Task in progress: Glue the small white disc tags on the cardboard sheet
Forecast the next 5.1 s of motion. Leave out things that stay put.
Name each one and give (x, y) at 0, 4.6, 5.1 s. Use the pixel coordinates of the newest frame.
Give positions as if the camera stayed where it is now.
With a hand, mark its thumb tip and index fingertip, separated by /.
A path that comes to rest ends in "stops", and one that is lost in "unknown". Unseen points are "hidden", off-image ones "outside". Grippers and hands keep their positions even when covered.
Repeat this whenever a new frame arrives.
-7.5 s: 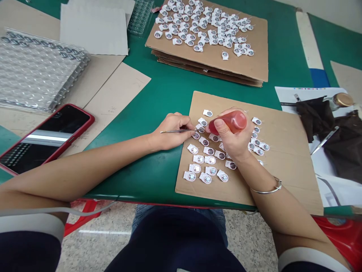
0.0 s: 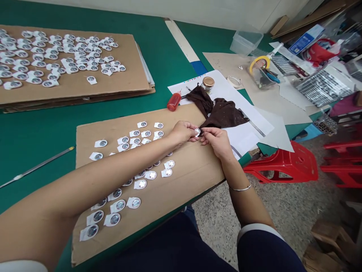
red glue squeeze bottle: (174, 101) hidden (45, 145)
thin metal pick tool: (37, 166) (69, 185) (81, 188)
dark brown cloth: (219, 113) (156, 129) (156, 129)
small white disc tag: (197, 132) (79, 181) (79, 181)
left hand: (199, 133)/(199, 131) (79, 174)/(73, 168) (87, 177)/(82, 174)

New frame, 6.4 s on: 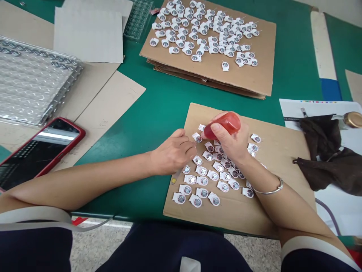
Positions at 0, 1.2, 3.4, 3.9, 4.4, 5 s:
red glue squeeze bottle: (223, 125) (223, 126) (229, 126) (227, 129) (241, 140) (228, 147)
thin metal pick tool: (182, 166) (183, 167) hidden hidden (174, 132) (173, 130)
right hand: (212, 127)/(213, 123) (214, 126)/(214, 124) (219, 125)/(219, 124) (211, 132)/(216, 127) (232, 140)/(238, 121) (214, 150)/(223, 137)

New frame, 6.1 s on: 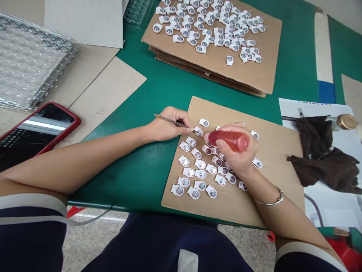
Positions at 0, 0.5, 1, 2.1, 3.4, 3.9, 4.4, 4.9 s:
red glue squeeze bottle: (228, 141) (230, 137) (232, 135) (233, 136) hidden hidden (250, 104) (240, 108)
thin metal pick tool: (173, 122) (173, 122) (173, 121) (173, 122) (169, 120) (185, 122) (185, 129) (188, 139)
left hand: (192, 133)/(190, 129) (192, 133)/(190, 130) (192, 133)/(190, 130) (193, 132)/(190, 129) (193, 130)/(189, 126) (201, 121)/(199, 119) (199, 129)/(198, 127) (200, 132)/(197, 133)
right hand: (215, 143)/(223, 131) (220, 138)/(225, 129) (224, 134)/(225, 128) (223, 136)/(227, 128) unknown

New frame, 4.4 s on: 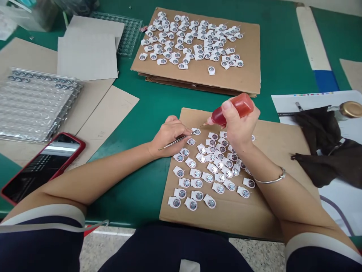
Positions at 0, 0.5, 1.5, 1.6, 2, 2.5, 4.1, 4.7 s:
red glue squeeze bottle: (231, 110) (222, 116) (216, 118) (216, 118) (217, 118) (218, 117) (231, 110) (225, 132)
thin metal pick tool: (176, 141) (180, 150) (184, 157) (184, 157) (184, 157) (184, 157) (177, 139) (173, 132)
left hand: (190, 139)/(188, 137) (191, 142)/(189, 143) (194, 142)/(188, 147) (194, 142)/(188, 147) (194, 142)/(189, 146) (194, 142)/(188, 146) (187, 137)/(189, 138) (191, 135)/(187, 134)
right hand: (224, 105)/(221, 109) (212, 114)/(216, 114) (205, 119)/(211, 117) (205, 119)/(211, 117) (205, 119)/(211, 117) (208, 116)/(212, 116) (221, 112)/(225, 102) (214, 134)/(220, 124)

